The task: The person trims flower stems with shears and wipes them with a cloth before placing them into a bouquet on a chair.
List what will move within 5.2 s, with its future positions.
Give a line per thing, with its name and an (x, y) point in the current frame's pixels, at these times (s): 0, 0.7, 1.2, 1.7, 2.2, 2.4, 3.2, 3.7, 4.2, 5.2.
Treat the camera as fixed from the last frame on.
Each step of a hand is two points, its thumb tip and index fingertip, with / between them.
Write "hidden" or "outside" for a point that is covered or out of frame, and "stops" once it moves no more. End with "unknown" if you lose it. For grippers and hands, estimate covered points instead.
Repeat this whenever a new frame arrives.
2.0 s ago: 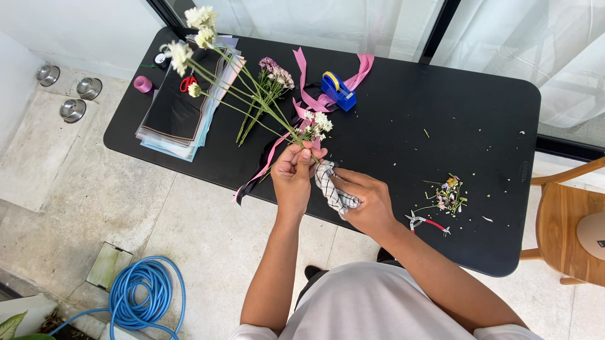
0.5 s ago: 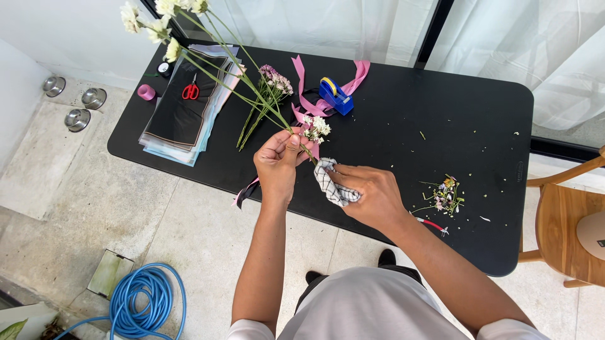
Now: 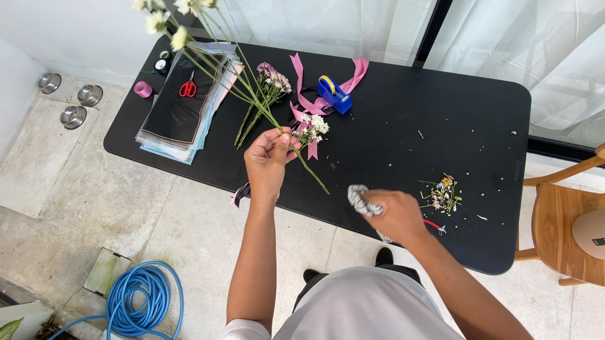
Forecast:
white flower stem: (248, 93) (267, 88) (275, 92) (309, 94) (308, 104) (313, 106) (298, 112) (246, 116) (262, 137) (307, 150)
checkered cloth: (363, 202) (332, 185) (353, 209) (352, 195) (356, 206) (353, 222) (354, 210) (351, 228) (342, 188) (347, 190)
left hand: (288, 134)/(290, 129) (307, 143)/(306, 139) (312, 144)/(307, 141) (341, 157)/(334, 152) (337, 156)/(331, 151) (335, 151)/(329, 147) (335, 159)/(328, 160) (290, 153)/(286, 155) (298, 170)/(295, 171) (340, 173)/(338, 172)
right hand: (364, 210)/(358, 199) (332, 191)/(324, 180) (357, 216)/(349, 206) (344, 198)/(344, 186) (346, 207)/(347, 197) (350, 227)/(348, 218) (344, 212)/(343, 199) (349, 232)/(348, 220) (355, 205)/(355, 188) (411, 248)/(422, 219)

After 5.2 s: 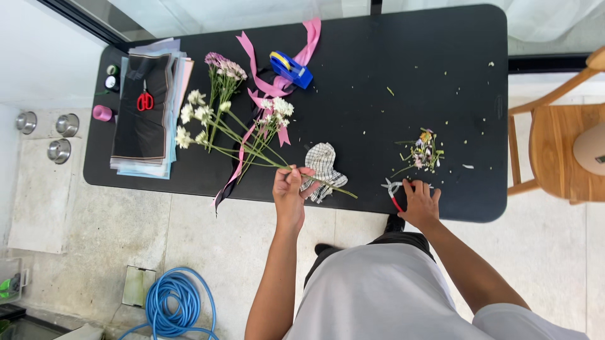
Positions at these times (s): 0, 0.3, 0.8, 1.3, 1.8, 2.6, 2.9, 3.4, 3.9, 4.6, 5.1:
white flower stem: (255, 154) (267, 157) (324, 157) (350, 154) (347, 159) (345, 168) (343, 170) (362, 125) (341, 111) (283, 107) (260, 130)
red-handled pruning shears: (397, 193) (408, 193) (455, 180) (482, 177) (463, 171) (447, 184) (444, 186) (453, 178) (451, 184) (445, 184) (453, 187)
left hand: (295, 169)/(295, 168) (305, 167)/(303, 162) (354, 160)/(351, 158) (381, 155)/(377, 153) (381, 157)/(378, 156) (375, 167)/(370, 167) (374, 168)/(368, 167) (384, 158)/(381, 145) (362, 145)/(361, 131) (326, 150)/(328, 130) (285, 178)/(288, 161)
right hand: (400, 213)/(406, 183) (410, 207)/(414, 191) (432, 200)/(428, 177) (449, 197)/(448, 174) (439, 192)/(437, 175) (430, 194)/(427, 191) (428, 195)/(427, 194) (443, 194)/(455, 173) (442, 194)/(457, 173) (435, 189)/(445, 171) (404, 191)/(402, 177)

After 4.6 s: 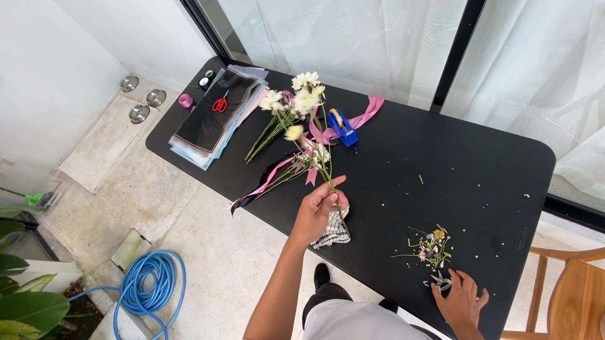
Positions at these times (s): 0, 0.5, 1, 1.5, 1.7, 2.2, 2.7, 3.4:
white flower stem: (317, 146) (293, 157) (292, 168) (302, 166) (303, 167) (304, 165) (303, 172) (308, 170)
left hand: (335, 193)/(344, 179) (295, 204)/(304, 192) (263, 201)/(272, 189) (268, 188)/(278, 178) (272, 185)/(281, 177) (278, 181)/(284, 176) (281, 183)/(286, 178) (282, 183)/(288, 178)
right hand: (433, 285)/(449, 272) (401, 271)/(405, 258) (391, 270)/(395, 260) (375, 269)/(382, 260) (365, 273)/(373, 265) (362, 272)/(373, 265) (365, 278)/(374, 271) (365, 283)/(375, 278)

